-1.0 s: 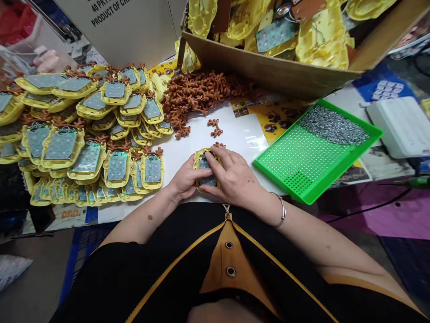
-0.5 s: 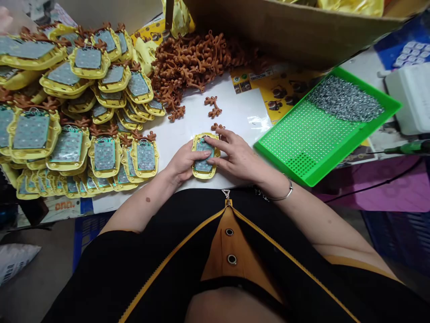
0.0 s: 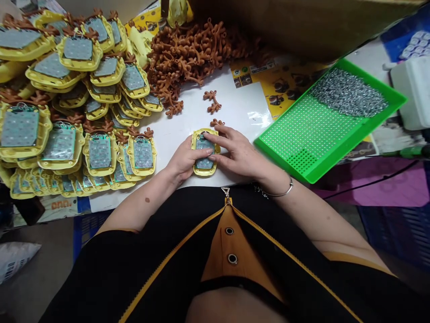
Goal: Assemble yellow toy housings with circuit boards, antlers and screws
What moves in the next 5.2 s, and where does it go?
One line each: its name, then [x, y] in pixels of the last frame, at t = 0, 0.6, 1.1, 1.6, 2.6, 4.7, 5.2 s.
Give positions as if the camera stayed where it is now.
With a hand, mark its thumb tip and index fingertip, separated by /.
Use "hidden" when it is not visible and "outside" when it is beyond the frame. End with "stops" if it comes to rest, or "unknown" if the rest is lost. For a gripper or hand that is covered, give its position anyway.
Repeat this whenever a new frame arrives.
yellow toy housing with fitted circuit board: [204, 153] [205, 152] [205, 152] [239, 164] [258, 170] stops
electric screwdriver: [418, 153] [418, 153] [418, 153] hidden outside hidden outside
left hand: [216, 151]/[209, 136] [218, 151]/[208, 136] [219, 153]/[209, 135] [253, 170]/[245, 152] [276, 174]/[263, 156] [269, 174]/[267, 161] [270, 171]/[264, 158]
right hand: [209, 158]/[202, 136] [210, 156]/[202, 135] [206, 155]/[198, 136] outside [392, 143]/[395, 95] [412, 156]/[415, 137] [398, 132]/[409, 125]

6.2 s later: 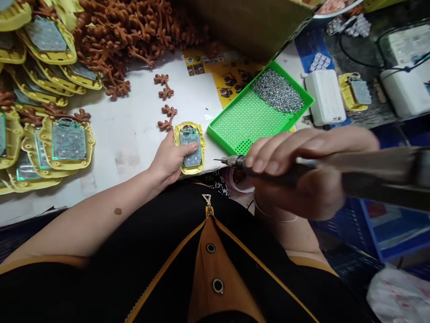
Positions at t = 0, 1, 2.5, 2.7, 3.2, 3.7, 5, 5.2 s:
yellow toy housing with fitted circuit board: [190, 148] [191, 147] [139, 155] [128, 156] [131, 153] [132, 156] [157, 184] [162, 188]
electric screwdriver: [339, 174] [315, 173] [417, 105] stops
pair of brown plastic antlers: [167, 118] [167, 118] [167, 118] [160, 101] [171, 124] [163, 152] [171, 151] [173, 157]
left hand: [202, 146]/[192, 133] [202, 146]/[193, 133] [150, 151]/[148, 138] [137, 151]/[139, 138] [139, 151]/[139, 138] [142, 152]/[141, 139] [171, 189]/[170, 168] [176, 194]/[176, 174]
right hand: [308, 175]/[316, 149] [254, 175]/[255, 164] [181, 131]/[175, 115] [153, 122]/[158, 108] [168, 119]/[171, 101] [158, 142]/[161, 138] [177, 160]/[176, 153] [171, 167]/[169, 144]

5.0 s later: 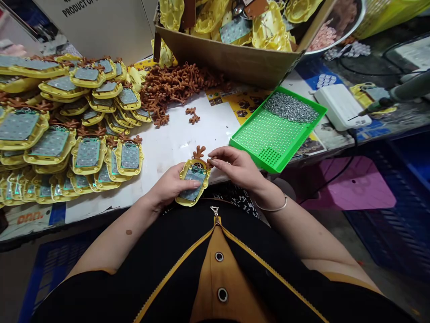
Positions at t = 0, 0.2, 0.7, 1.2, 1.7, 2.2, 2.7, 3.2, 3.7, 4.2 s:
yellow toy housing with fitted circuit board: [193, 182] [197, 186] [198, 185] [199, 187] [198, 186] [192, 185] [44, 97] outside hidden hidden
pair of brown plastic antlers: [203, 156] [206, 159] [207, 160] [206, 163] [206, 162] [198, 160] [16, 47] hidden hidden hidden
left hand: [205, 185]/[202, 171] [210, 189]/[207, 175] [210, 188]/[205, 177] [210, 191]/[208, 179] [209, 189]/[206, 178] [206, 187]/[204, 176] [45, 91]/[2, 59] outside [164, 16]/outside [184, 13]/outside
right hand: [208, 162]/[207, 158] [206, 163]/[202, 150] [203, 161]/[202, 154] [204, 166]/[201, 158] [203, 159]/[201, 156] [201, 167]/[204, 167] [196, 160]/[199, 161] [160, 120]/[162, 125] outside outside

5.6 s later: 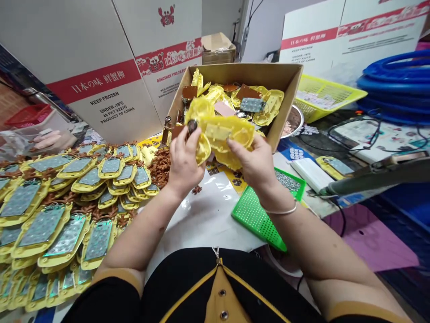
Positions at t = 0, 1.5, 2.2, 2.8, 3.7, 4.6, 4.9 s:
yellow toy housing shell: [200, 144] [180, 204] [207, 240] [175, 215] [192, 219] [199, 217] [193, 219]
circuit board with wired speaker: hidden [202, 206] [200, 214] [199, 223] [214, 254] [215, 244] [215, 241]
bunch of yellow housings and circuit boards: [227, 136] [223, 175] stops
left hand: [208, 154]/[201, 129] [178, 199]/[180, 177] [198, 245]/[214, 220] [173, 228]/[188, 202] [168, 210]/[205, 203] [194, 206]/[207, 202] [198, 204]/[195, 199]
right hand: [227, 141]/[230, 132] [199, 218]/[192, 205] [211, 233]/[207, 230] [226, 229]/[219, 206] [207, 209]/[200, 202] [202, 208]/[199, 203] [199, 219]/[198, 189]

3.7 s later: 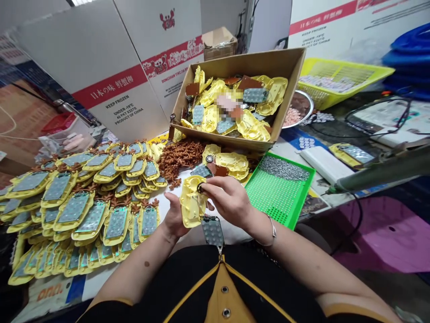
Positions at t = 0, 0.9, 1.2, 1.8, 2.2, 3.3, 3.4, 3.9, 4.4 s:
yellow toy housing shell: [193, 201] [200, 200] [196, 203] [194, 211] [201, 216] [205, 220] [206, 221] [204, 217] [204, 216]
circuit board with wired speaker: [213, 231] [215, 224] [216, 222] [212, 200] [208, 186] [215, 190] [214, 191] [209, 217] [208, 217]
left hand: [170, 191]/[206, 188] [195, 189]/[208, 189] [199, 189]/[198, 186] [200, 198]/[198, 196] [212, 209]/[208, 202] [211, 209]/[209, 206] [211, 212]/[210, 206] [208, 210]/[210, 206] [207, 208]/[207, 204]
right hand: [207, 192]/[200, 186] [203, 192]/[201, 188] [201, 203]/[200, 177] [210, 209]/[205, 195] [203, 185]/[210, 193] [211, 192]/[212, 192] [211, 192]/[213, 193] [216, 218]/[206, 215] [214, 220]/[204, 220]

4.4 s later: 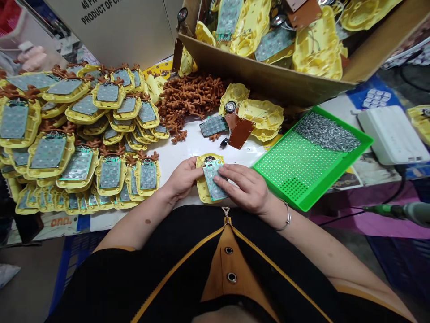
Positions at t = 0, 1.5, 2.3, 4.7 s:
yellow toy housing shell: [211, 179] [211, 175] [208, 171] [247, 192]
circuit board with wired speaker: [216, 180] [213, 178] [210, 176] [245, 194]
left hand: [217, 171]/[216, 165] [212, 171]/[214, 163] [212, 172]/[212, 157] [256, 201]/[252, 180]
right hand: [223, 185]/[211, 183] [220, 181]/[211, 177] [206, 188]/[202, 160] unknown

